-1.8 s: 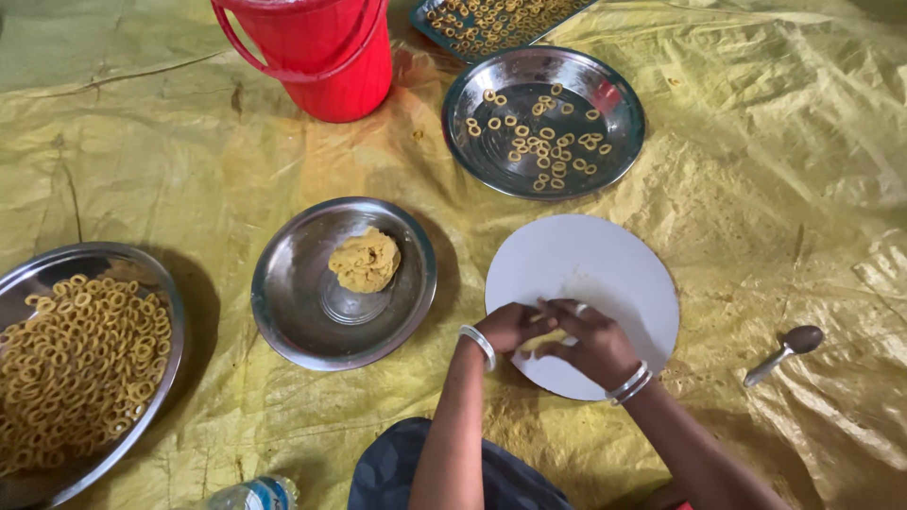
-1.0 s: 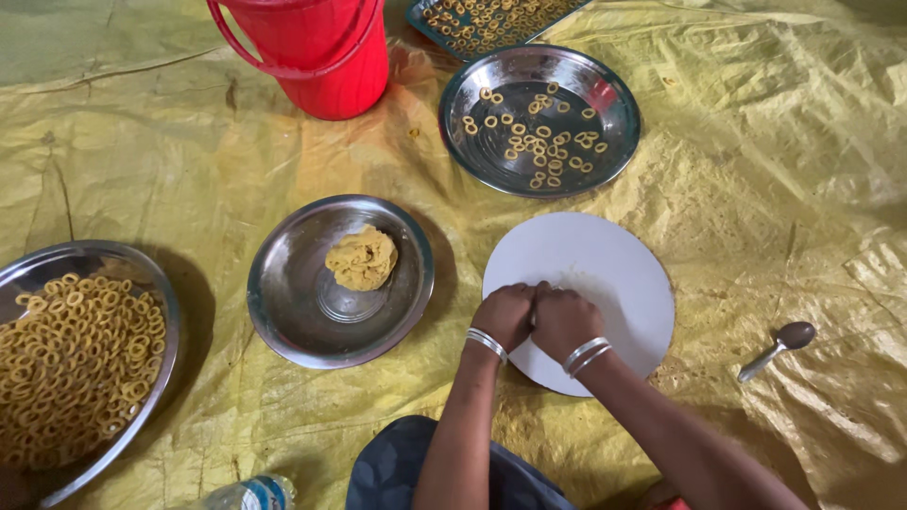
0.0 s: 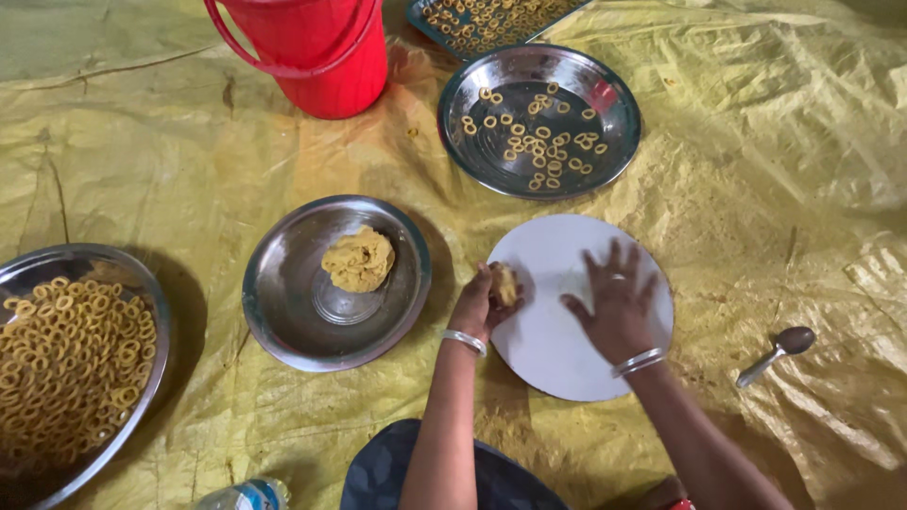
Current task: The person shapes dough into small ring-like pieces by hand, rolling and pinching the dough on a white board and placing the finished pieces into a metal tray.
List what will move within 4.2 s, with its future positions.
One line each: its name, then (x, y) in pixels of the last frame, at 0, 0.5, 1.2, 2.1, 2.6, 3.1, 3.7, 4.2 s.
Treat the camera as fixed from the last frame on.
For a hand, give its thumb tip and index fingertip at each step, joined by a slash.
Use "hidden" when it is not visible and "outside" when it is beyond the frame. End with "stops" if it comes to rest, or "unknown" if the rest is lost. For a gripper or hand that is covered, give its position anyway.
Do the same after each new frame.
dough piece rolled into a thin rope: (604, 303) (627, 263) (613, 332) (609, 302) (606, 309) (609, 259) (613, 338) (612, 292)
small dough lump: (505, 285) (547, 230) (566, 233) stops
left hand: (482, 264)/(503, 267) (496, 268)/(500, 260) (532, 348)/(481, 272) (524, 346)/(477, 277) (521, 341)/(476, 280) (513, 330)/(477, 284) (528, 347)/(474, 281) (528, 342)/(471, 282)
right hand: (559, 306)/(584, 257) (540, 242)/(543, 202) (553, 387)/(596, 324) (568, 329)/(589, 276) (563, 339)/(584, 283) (585, 225)/(634, 193) (547, 380)/(579, 316) (550, 294)/(583, 241)

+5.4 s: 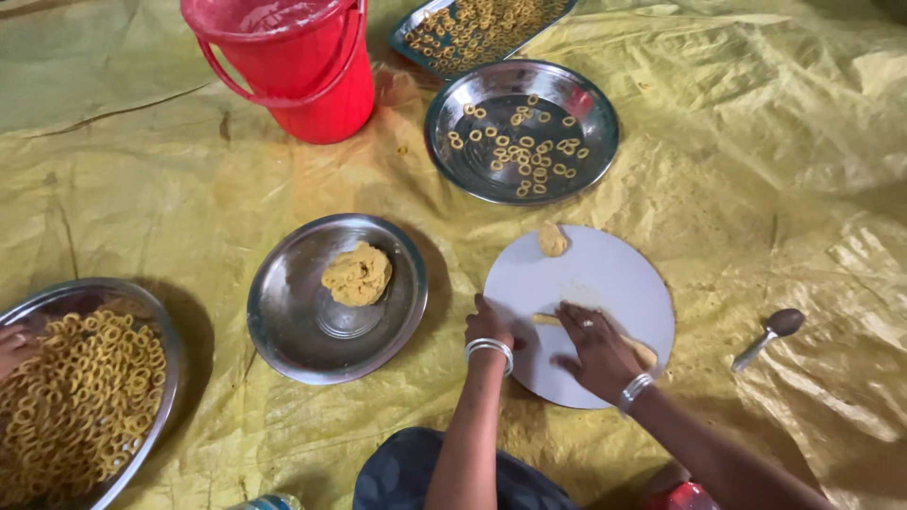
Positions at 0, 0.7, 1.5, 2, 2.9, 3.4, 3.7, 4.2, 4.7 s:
dough piece rolled into a thin rope: (595, 331) (600, 312) (644, 313) (623, 324) (624, 344) (624, 355) (626, 359) (630, 365) (642, 341)
left hand: (523, 344)/(473, 293) (567, 344)/(556, 323) (528, 321)/(526, 286) (518, 303)/(533, 286) (531, 337)/(518, 266) (528, 329)/(509, 263) (530, 333)/(511, 266) (528, 332)/(508, 267) (529, 352)/(520, 303)
right hand: (551, 358)/(558, 305) (644, 314)/(646, 285) (632, 317)/(638, 307) (619, 311)/(635, 286) (576, 343)/(607, 288) (562, 393)/(582, 332) (597, 266)/(626, 226) (562, 392)/(577, 329) (729, 270)/(710, 265)

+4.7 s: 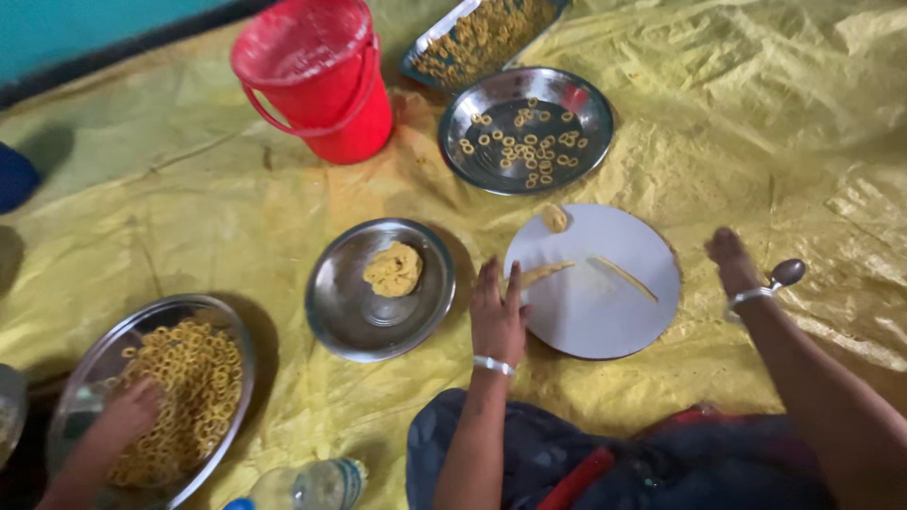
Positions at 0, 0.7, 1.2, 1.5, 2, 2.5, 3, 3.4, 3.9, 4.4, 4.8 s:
left hand: (528, 307)/(516, 262) outside outside outside outside outside outside outside outside (517, 375)/(501, 341) (536, 334)/(524, 332)
right hand: (705, 226)/(691, 227) (673, 433)/(688, 434) (646, 484)/(652, 476) outside/(638, 499) (593, 489)/(578, 480) (638, 495)/(641, 486) (688, 424)/(690, 408) (576, 480)/(563, 473) (655, 415)/(668, 395) (689, 438)/(689, 410) (696, 441)/(685, 401)

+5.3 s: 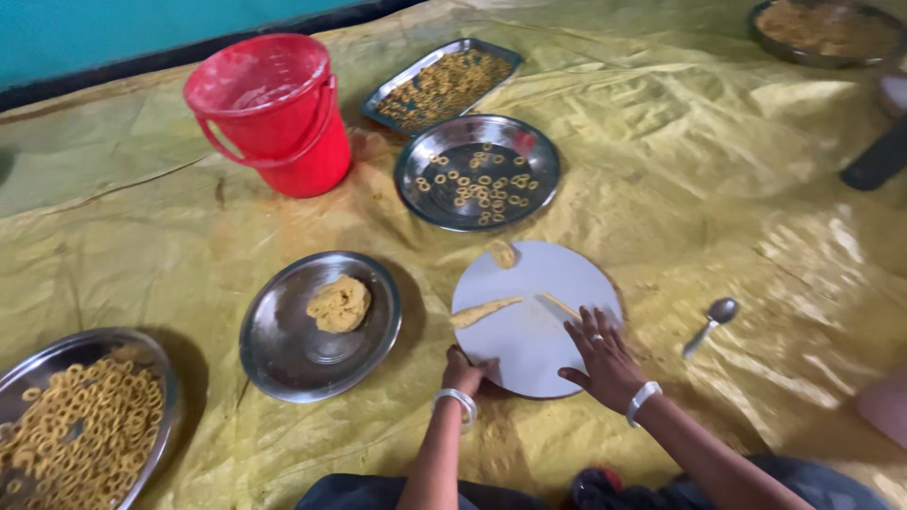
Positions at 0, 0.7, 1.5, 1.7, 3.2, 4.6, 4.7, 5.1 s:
dough piece rolled into a thin rope: (564, 309) (564, 309) (559, 321) (557, 303) (567, 334) (559, 319) (563, 340) (547, 314)
tapered dough strip: (482, 310) (482, 277) (498, 272) stops
left hand: (494, 359)/(461, 344) (495, 366)/(460, 339) (495, 363)/(460, 336) (497, 363)/(463, 337) (491, 357)/(467, 346) (474, 352)/(458, 341) (470, 338)/(467, 326) (500, 339)/(498, 310)
right hand: (559, 369)/(566, 319) (490, 287)/(484, 273) (522, 372)/(535, 313) (523, 331)/(540, 282) (555, 398)/(563, 334) (538, 360)/(567, 310) (540, 403)/(572, 347) (532, 350)/(563, 305)

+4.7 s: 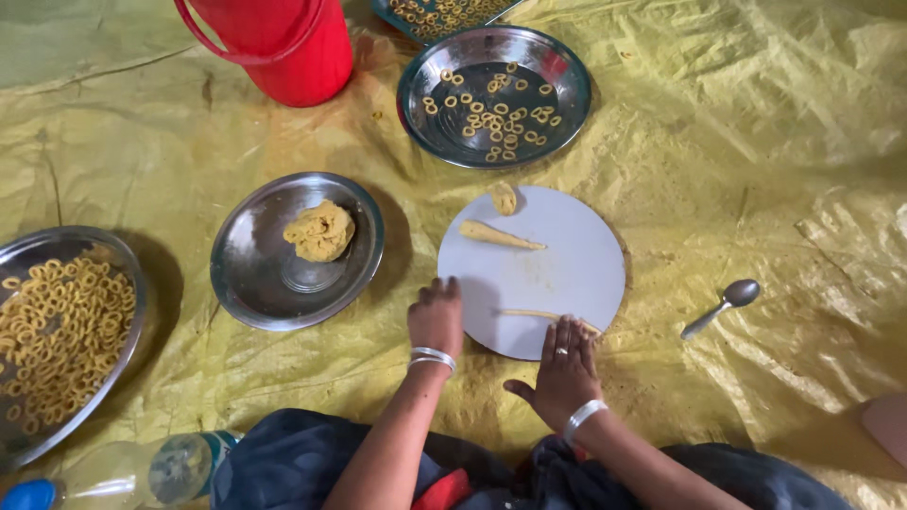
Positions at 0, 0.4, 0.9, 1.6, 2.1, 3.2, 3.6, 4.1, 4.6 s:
dough piece rolled into a thin rope: (550, 316) (537, 287) (539, 292) (536, 277) (534, 277) (527, 299) (530, 283) (552, 284) (549, 279)
left hand: (450, 301)/(449, 287) (482, 306)/(484, 276) (481, 300)/(488, 269) (480, 308)/(484, 266) (481, 308)/(483, 266) (481, 305)/(491, 285) (480, 305)/(490, 285) (479, 308)/(476, 261) (480, 309)/(478, 263)
right hand: (515, 378)/(559, 323) (515, 322)/(556, 278) (516, 338)/(554, 285) (527, 312)/(553, 261) (517, 311)/(553, 259) (512, 357)/(543, 299) (517, 334)/(548, 276) (540, 318)/(577, 268) (536, 318)/(581, 274)

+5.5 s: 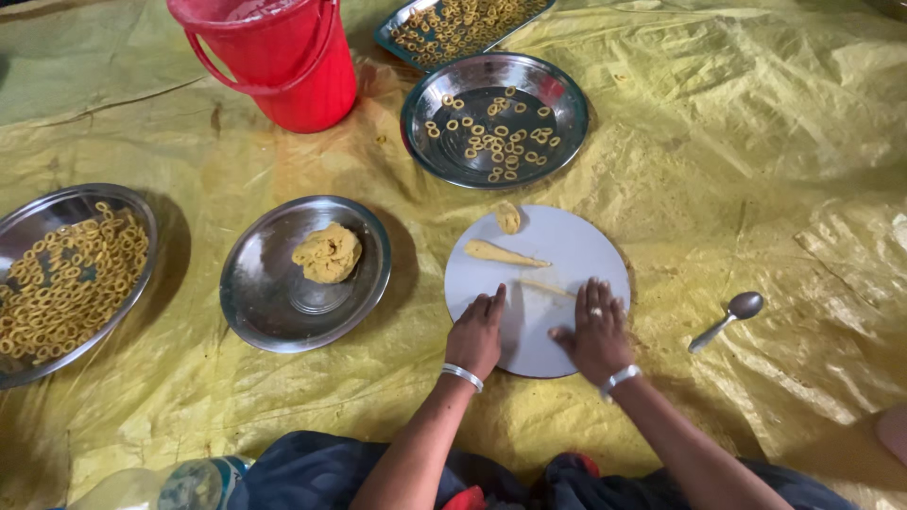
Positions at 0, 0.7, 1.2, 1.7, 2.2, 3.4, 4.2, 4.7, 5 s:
dough piece rolled into a thin rope: (558, 292) (563, 320) (558, 316) (547, 300) (548, 296) (535, 292) (533, 300) (537, 301) (538, 308)
left hand: (491, 328)/(498, 286) (507, 319)/(512, 299) (512, 315)/(504, 310) (493, 308)/(497, 281) (514, 316)/(504, 284) (483, 291)/(478, 272) (463, 283)/(471, 274) (464, 283)/(470, 272) (473, 286)/(476, 278)
right hand: (551, 331)/(586, 287) (604, 342)/(608, 329) (608, 313)/(605, 309) (541, 334)/(576, 285) (544, 333)/(579, 285) (528, 342)/(566, 290) (536, 348)/(562, 298) (540, 349)/(569, 297) (553, 355)/(581, 303)

